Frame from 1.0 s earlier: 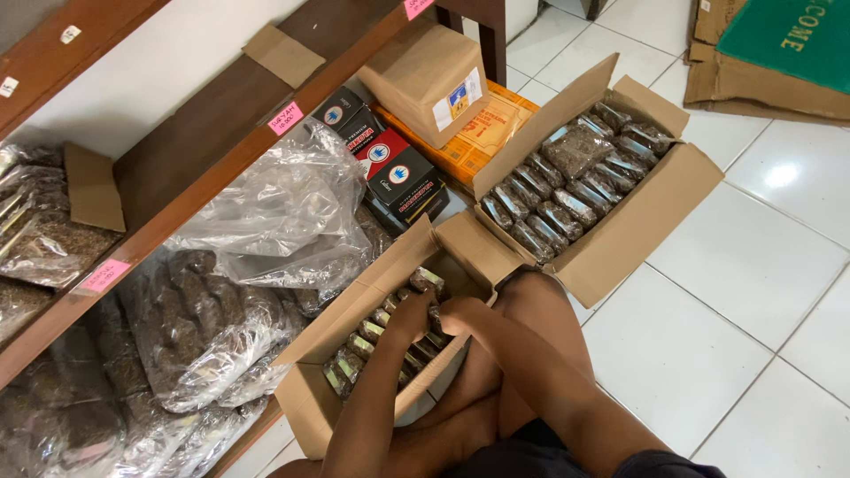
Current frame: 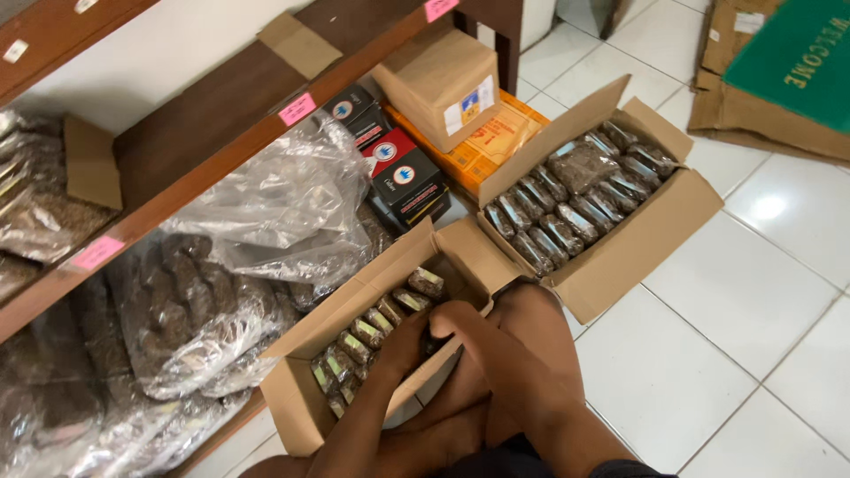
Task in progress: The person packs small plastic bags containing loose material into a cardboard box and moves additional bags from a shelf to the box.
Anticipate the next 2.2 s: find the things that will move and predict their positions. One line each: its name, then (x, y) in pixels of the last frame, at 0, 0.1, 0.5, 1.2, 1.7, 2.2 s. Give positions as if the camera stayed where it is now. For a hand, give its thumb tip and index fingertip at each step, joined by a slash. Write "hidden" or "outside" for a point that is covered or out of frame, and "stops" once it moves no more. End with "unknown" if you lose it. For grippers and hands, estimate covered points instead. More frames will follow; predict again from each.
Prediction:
small plastic bag of brown material: (433, 340) (433, 337) (437, 343) (445, 335) (436, 335) (448, 328)
small plastic bag of brown material: (425, 283) (425, 283) (425, 283) (411, 295) (409, 304) (409, 304)
left hand: (424, 341)/(429, 312) (419, 344)/(425, 319) (421, 359)/(420, 335) (420, 357)/(413, 339) (371, 379)/(348, 343) (393, 388)/(378, 343)
right hand: (437, 333)/(441, 319) (440, 328)/(440, 313) (449, 332)/(454, 328) (401, 323)/(420, 291) (411, 334)/(426, 284) (444, 336)/(426, 285)

